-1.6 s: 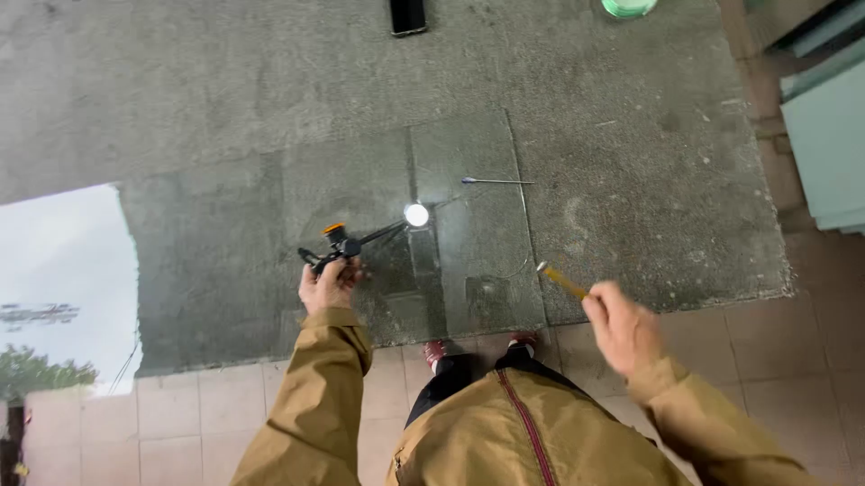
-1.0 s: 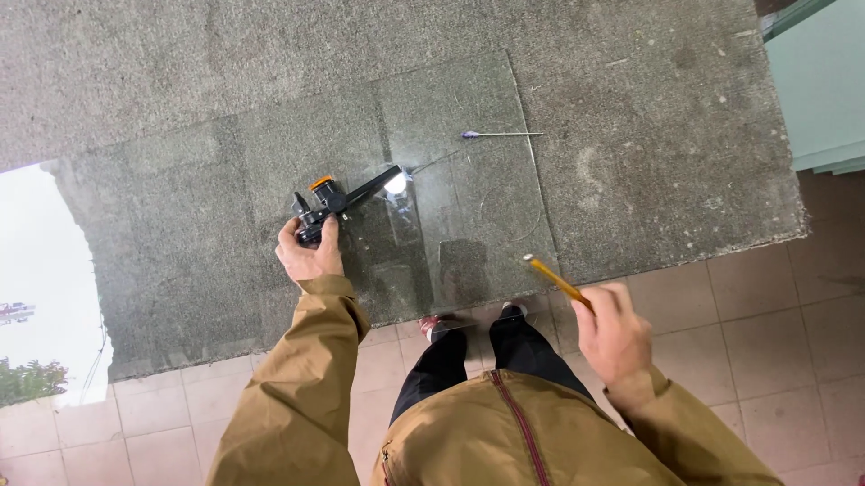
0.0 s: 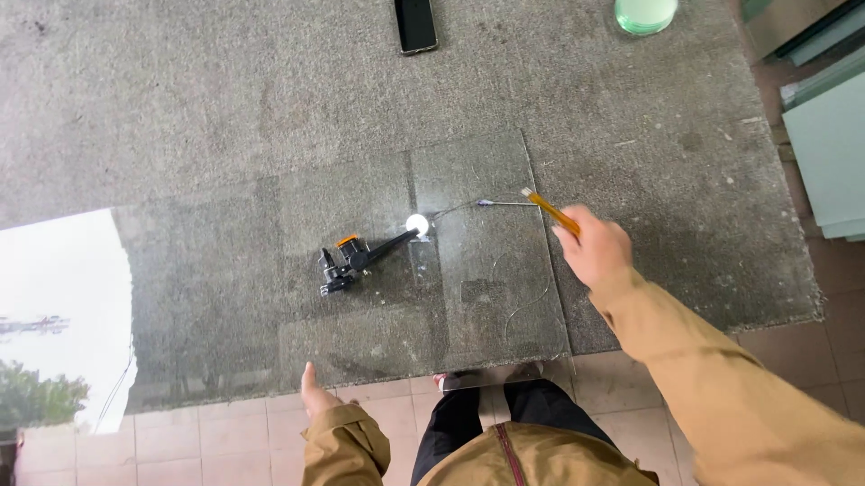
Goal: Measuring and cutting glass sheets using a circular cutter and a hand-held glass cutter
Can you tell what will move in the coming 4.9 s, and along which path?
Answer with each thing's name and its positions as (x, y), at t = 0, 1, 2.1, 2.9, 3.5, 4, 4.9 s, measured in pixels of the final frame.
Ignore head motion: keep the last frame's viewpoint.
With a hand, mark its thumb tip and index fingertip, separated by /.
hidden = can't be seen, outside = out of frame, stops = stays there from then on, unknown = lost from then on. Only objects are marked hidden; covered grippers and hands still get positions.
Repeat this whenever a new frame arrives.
amber-handled pen glass cutter: (554, 213) (560, 168) (490, 143) (493, 143) (492, 145) (497, 165) (507, 202)
large glass sheet: (284, 290) (291, 270) (335, 275) stops
left hand: (309, 367)/(316, 399) (262, 241)/(222, 248) (261, 229)/(224, 236) stops
right hand: (561, 231)/(565, 228) (530, 173)/(521, 182) (468, 133)/(477, 143) (472, 134)/(481, 143) (473, 139)/(485, 148) (479, 155)/(489, 165) (488, 191)/(498, 201)

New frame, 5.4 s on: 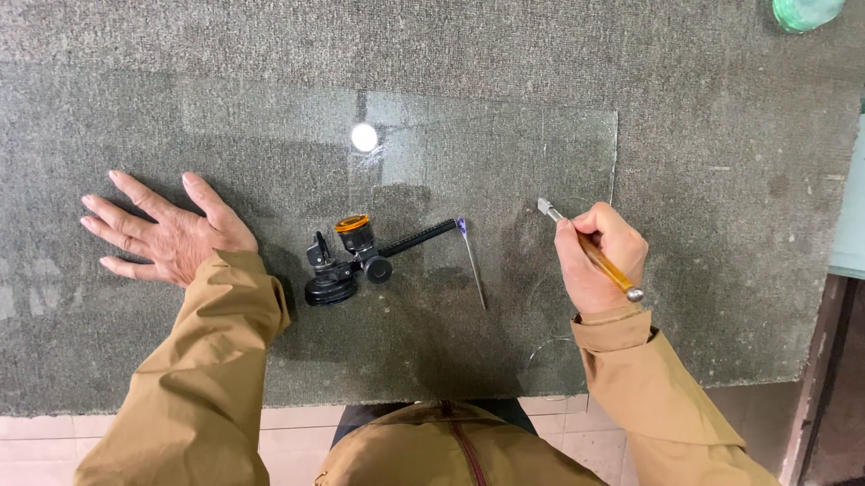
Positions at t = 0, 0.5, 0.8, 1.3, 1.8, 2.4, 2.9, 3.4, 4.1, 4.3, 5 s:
amber-handled pen glass cutter: (591, 250) (587, 265) (582, 279) (581, 308) (579, 338) (578, 368) (578, 399) (571, 422) (572, 472) outside (551, 406)
large glass sheet: (304, 252) (304, 252) (304, 252) (304, 252) (304, 252) (304, 252) (304, 252) (304, 252) (304, 252) (325, 231) (343, 272)
left hand: (184, 174)/(112, 174) (183, 174)/(111, 174) (182, 173)/(110, 175) (183, 174)/(113, 176) (185, 175)/(114, 178) (187, 178)/(117, 179) (185, 179)/(120, 182) (171, 223)/(97, 231) (389, 452)/(389, 439) (451, 412)/(445, 409) (465, 376)/(477, 391)
right hand: (566, 222)/(578, 244) (562, 237)/(576, 262) (559, 252)/(571, 274) (559, 277)/(569, 302) (555, 305)/(564, 327) (554, 335)/(565, 357) (554, 365)/(565, 389) (551, 388)/(559, 409) (549, 436)/(555, 457) outside (528, 386)/(517, 407)

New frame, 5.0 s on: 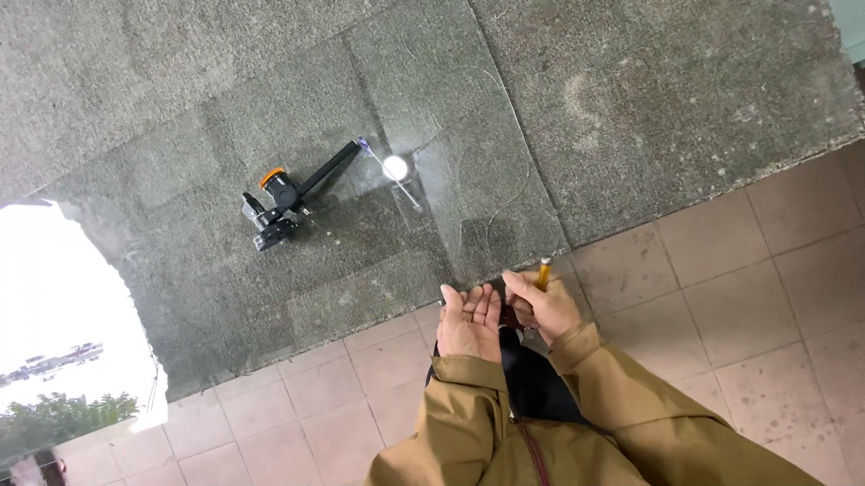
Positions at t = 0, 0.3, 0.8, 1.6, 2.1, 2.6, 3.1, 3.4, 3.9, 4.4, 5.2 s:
amber-handled pen glass cutter: (541, 283) (540, 285) (542, 289) (572, 288) (746, 126) (704, 112) (658, 135) (656, 146) (684, 138) (594, 171) (620, 168)
large glass sheet: (284, 223) (274, 224) (264, 225) (430, 250) stops
long glass strip: hidden hidden hidden (531, 118) (531, 118) (531, 118) (535, 98) (534, 99) (537, 100) (542, 108) (536, 115)
left hand: (445, 286)/(463, 297) (444, 288)/(464, 298) (445, 289)/(466, 300) (509, 335)/(512, 345) (551, 288)/(550, 290) (573, 245)/(581, 255) (573, 237)/(580, 241) (573, 236)/(578, 239) (578, 235)/(586, 239) (581, 238)/(583, 239) (574, 242)/(576, 242)
right hand: (506, 271)/(506, 297) (505, 276)/(509, 301) (508, 277)/(514, 304) (542, 277)/(542, 298) (712, 111)/(684, 146) (668, 136)/(665, 135) (630, 157)/(633, 154) (629, 170)/(639, 160) (648, 171)/(654, 161) (576, 198)/(578, 188) (596, 191)/(605, 180)

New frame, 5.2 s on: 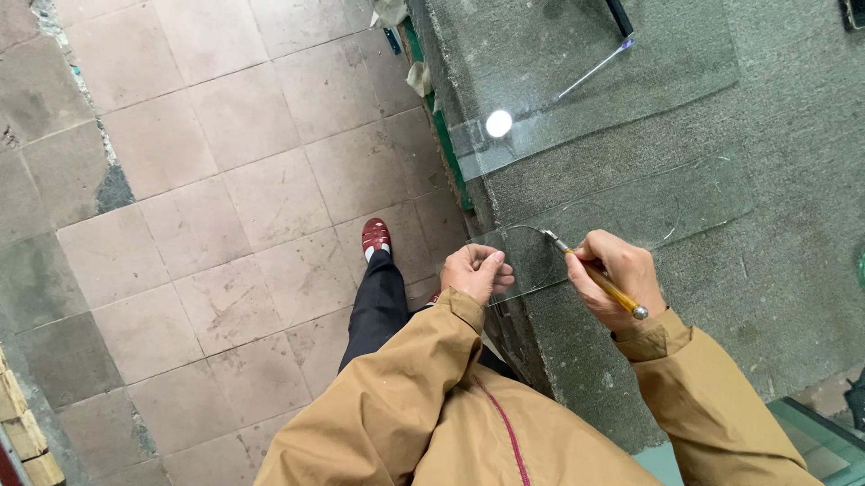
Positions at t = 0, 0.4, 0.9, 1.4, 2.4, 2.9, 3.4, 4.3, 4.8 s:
amber-handled pen glass cutter: (595, 274) (600, 282) (702, 377) (687, 462) (622, 419) hidden hidden outside outside
long glass strip: (615, 220) (629, 217) (638, 225) stops
small glass piece with circular cut: hidden hidden (565, 285) (632, 332) (633, 334) hidden hidden (705, 437) (699, 439)
left hand: (500, 252)/(497, 255) (482, 259)/(481, 262) (549, 289)/(551, 285) (619, 340)/(596, 333) (614, 319)/(633, 297) (620, 251)/(648, 187) unknown
right hand: (572, 256)/(582, 263) (609, 282)/(604, 223) (718, 348)/(685, 338) (683, 429)/(689, 429) (626, 390)/(630, 402) (582, 297)/(588, 291) (691, 296)/(687, 298) outside outside

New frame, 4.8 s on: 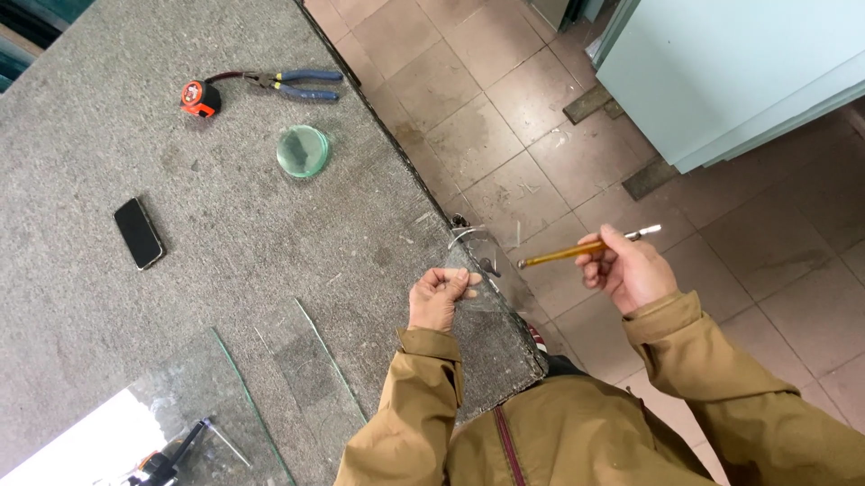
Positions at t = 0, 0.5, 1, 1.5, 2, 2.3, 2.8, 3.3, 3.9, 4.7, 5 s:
amber-handled pen glass cutter: (588, 248) (602, 245) (601, 249) (563, 270) (601, 221) (612, 245) (442, 366) (404, 365) (373, 341) (368, 411) (361, 438)
long glass strip: (311, 378) (311, 378) (311, 378) (311, 378) (311, 378) (311, 378) (311, 378) (324, 380) (329, 368) (348, 401) (341, 412)
small glass piece with circular cut: (484, 267) (484, 272) (477, 266) (497, 274) (416, 289) (401, 297) stops
left hand: (467, 267)/(461, 272) (470, 273)/(456, 275) (473, 273)/(456, 270) (487, 278)/(476, 279) (411, 288)/(405, 293) (383, 355)/(363, 351) (384, 440)/(381, 436) (371, 420)/(384, 422) (377, 413)/(391, 423) (402, 454)/(408, 457) (396, 460)/(404, 457)
right hand: (606, 226)/(582, 237) (620, 219)/(597, 233) (614, 212)/(597, 233) (534, 242)/(533, 253) (574, 224)/(585, 239) (569, 203)/(564, 202) (428, 364)/(409, 365) (391, 382)/(394, 390) (363, 357)/(363, 358) (366, 437)/(363, 431) (358, 459)/(356, 456)

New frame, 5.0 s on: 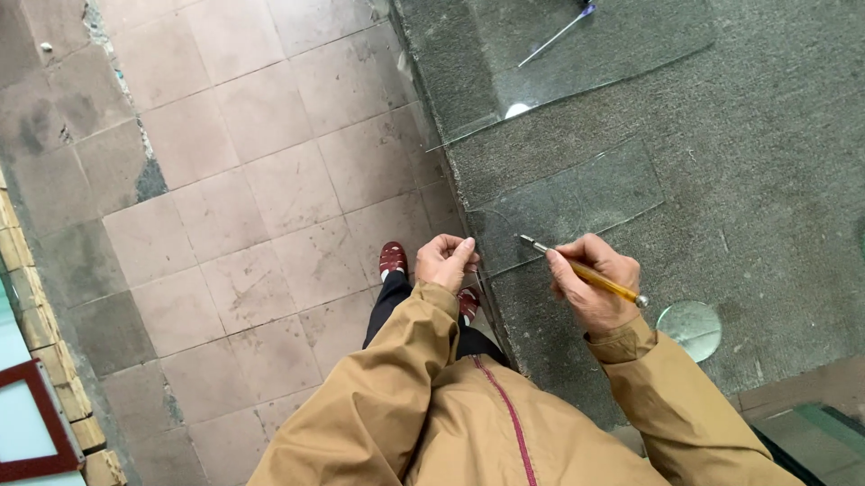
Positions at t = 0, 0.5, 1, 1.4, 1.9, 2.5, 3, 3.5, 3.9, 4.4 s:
amber-handled pen glass cutter: (582, 270) (559, 279) (584, 294) (547, 226) (536, 229) (567, 244) (566, 261) (653, 432) (595, 449) (580, 429)
long glass strip: (565, 207) (567, 203) (559, 214) (550, 214) (548, 212) (536, 210) (562, 217) (556, 207) stops
small squarish glass piece: hidden hidden hidden hidden hidden hidden (475, 254) (563, 298) (574, 330) (581, 331)
left hand: (472, 239)/(468, 245) (474, 236)/(471, 242) (472, 238)/(470, 245) (472, 239)/(471, 245) (473, 236)/(473, 240) (454, 238)/(455, 243) (448, 244)/(447, 247) (549, 304)/(547, 297) (533, 333)/(507, 332) (546, 310)/(565, 294)
right hand: (549, 252)/(555, 251) (534, 254)/(546, 268) (546, 266)/(557, 277) (517, 208)/(527, 212) (510, 209)/(522, 216) (580, 247)/(565, 198) (580, 262)/(567, 207) (649, 395)/(624, 397) (595, 413)/(601, 416) (585, 397)/(586, 405)

